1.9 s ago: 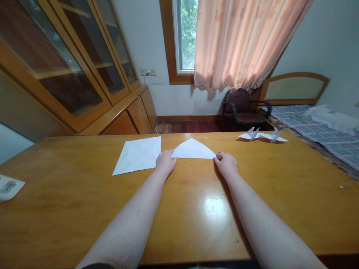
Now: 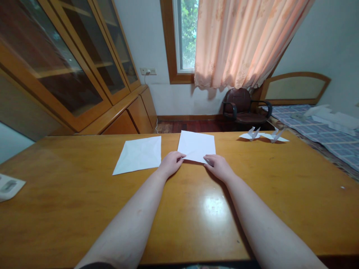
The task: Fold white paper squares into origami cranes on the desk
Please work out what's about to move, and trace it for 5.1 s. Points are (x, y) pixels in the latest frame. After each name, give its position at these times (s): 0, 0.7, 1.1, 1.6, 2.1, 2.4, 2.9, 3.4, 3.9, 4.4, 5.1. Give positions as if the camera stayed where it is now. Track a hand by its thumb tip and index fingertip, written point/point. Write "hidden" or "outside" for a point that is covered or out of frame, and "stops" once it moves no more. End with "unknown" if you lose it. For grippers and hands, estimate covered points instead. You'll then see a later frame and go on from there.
white origami paper square: (197, 146) (196, 153) (194, 151) (194, 148) (194, 152) (193, 153) (194, 154) (192, 154) (194, 154) (199, 158) (198, 159)
left hand: (183, 159)/(187, 157) (183, 164)/(189, 155) (180, 161)/(187, 159) (177, 156)/(179, 153) (176, 154)/(176, 150) (175, 155)/(175, 148) (185, 163)/(187, 155) (194, 173)/(196, 161) (195, 175)/(197, 162) (195, 176)/(196, 163) (182, 162)/(178, 153)
right hand: (205, 165)/(202, 159) (215, 161)/(211, 162) (211, 162)/(208, 161) (213, 156)/(214, 161) (215, 157)/(218, 160) (215, 157)/(217, 160) (216, 157)/(218, 160) (215, 158)/(218, 158) (207, 160)/(202, 155) (203, 166)/(202, 156) (212, 158)/(217, 151)

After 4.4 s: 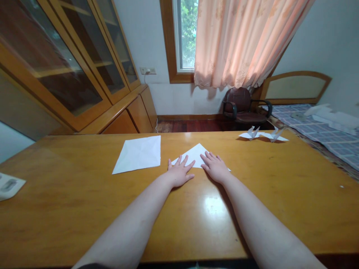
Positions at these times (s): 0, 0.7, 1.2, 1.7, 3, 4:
left hand: (194, 176)/(195, 162) (181, 162)/(177, 153) (187, 165)/(184, 153) (184, 162)/(183, 146) (184, 166)/(187, 154) (183, 167)/(191, 159)
right hand: (202, 165)/(201, 155) (211, 158)/(216, 150) (208, 159)/(212, 152) (210, 157)/(211, 151) (204, 164)/(203, 155) (209, 158)/(208, 152)

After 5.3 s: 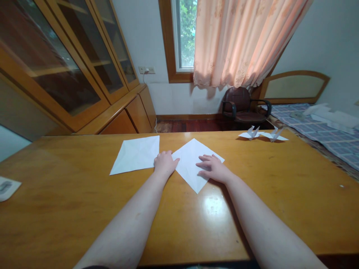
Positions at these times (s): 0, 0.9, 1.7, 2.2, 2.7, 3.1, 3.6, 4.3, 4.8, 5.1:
white origami paper square: (195, 162) (195, 162) (195, 162) (196, 161) (203, 157) (202, 159) (200, 158) (200, 153) (203, 149) (207, 153)
left hand: (179, 158)/(172, 154) (176, 158)/(170, 155) (178, 159)/(170, 156) (176, 154)/(173, 157) (185, 161)/(186, 155) (184, 165)/(185, 150) (179, 153)/(183, 154) (192, 167)/(192, 154) (189, 156)/(191, 154) (193, 163)/(200, 152)
right hand: (199, 173)/(197, 166) (199, 174)/(197, 166) (199, 173)/(197, 164) (200, 172)/(197, 164) (206, 164)/(202, 159) (204, 163)/(202, 160) (202, 167)/(201, 159) (193, 173)/(192, 158) (196, 161)/(198, 154) (200, 161)/(197, 154)

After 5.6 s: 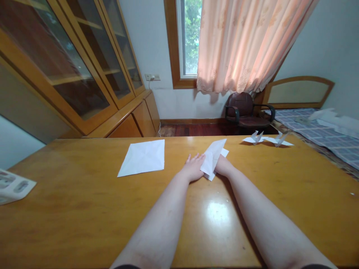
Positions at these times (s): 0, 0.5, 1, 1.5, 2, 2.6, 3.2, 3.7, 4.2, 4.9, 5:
white origami paper square: (213, 158) (212, 158) (210, 157) (209, 153) (207, 153) stops
right hand: (208, 161)/(205, 158) (223, 146)/(215, 152) (209, 156)/(208, 158) (205, 158)/(201, 155) (203, 163)/(199, 158) (203, 166)/(198, 158) (205, 169)/(197, 159) (203, 167)/(200, 162) (202, 165)/(200, 163) (207, 165)/(200, 164) (208, 165)/(200, 164)

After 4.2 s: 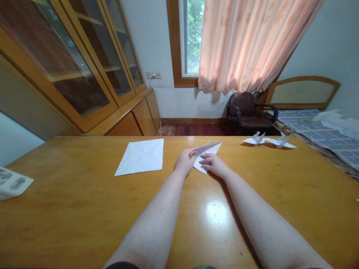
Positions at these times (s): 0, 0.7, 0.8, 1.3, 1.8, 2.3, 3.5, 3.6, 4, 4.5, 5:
left hand: (195, 154)/(199, 149) (200, 160)/(201, 154) (200, 161)/(201, 154) (201, 164)/(199, 154) (200, 164)/(200, 156) (195, 160)/(195, 157) (195, 155)/(196, 154) (195, 155)/(196, 154) (194, 158)/(195, 152) (195, 160)/(197, 153) (193, 162)/(200, 154)
right hand: (201, 166)/(199, 163) (207, 165)/(199, 164) (207, 165)/(199, 164) (209, 153)/(211, 160) (208, 155)/(209, 160) (210, 153)/(209, 154) (202, 164)/(196, 158) unknown

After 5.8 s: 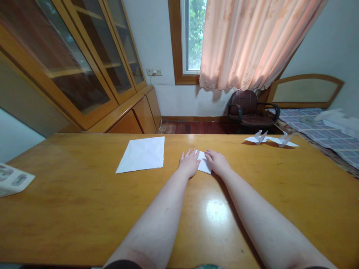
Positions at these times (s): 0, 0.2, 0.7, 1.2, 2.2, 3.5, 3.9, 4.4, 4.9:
left hand: (200, 160)/(200, 152) (197, 162)/(201, 152) (199, 160)/(196, 150) (194, 156)/(190, 150) (195, 155)/(195, 154) (202, 161)/(203, 156) (196, 156)/(197, 152) (193, 157)/(198, 155) (196, 157)/(197, 158)
right hand: (205, 156)/(203, 153) (203, 162)/(201, 152) (199, 170)/(202, 153) (199, 173)/(202, 152) (199, 169)/(198, 157) (209, 157)/(208, 151) (201, 162)/(201, 152) (207, 159)/(202, 153) (206, 161)/(201, 156)

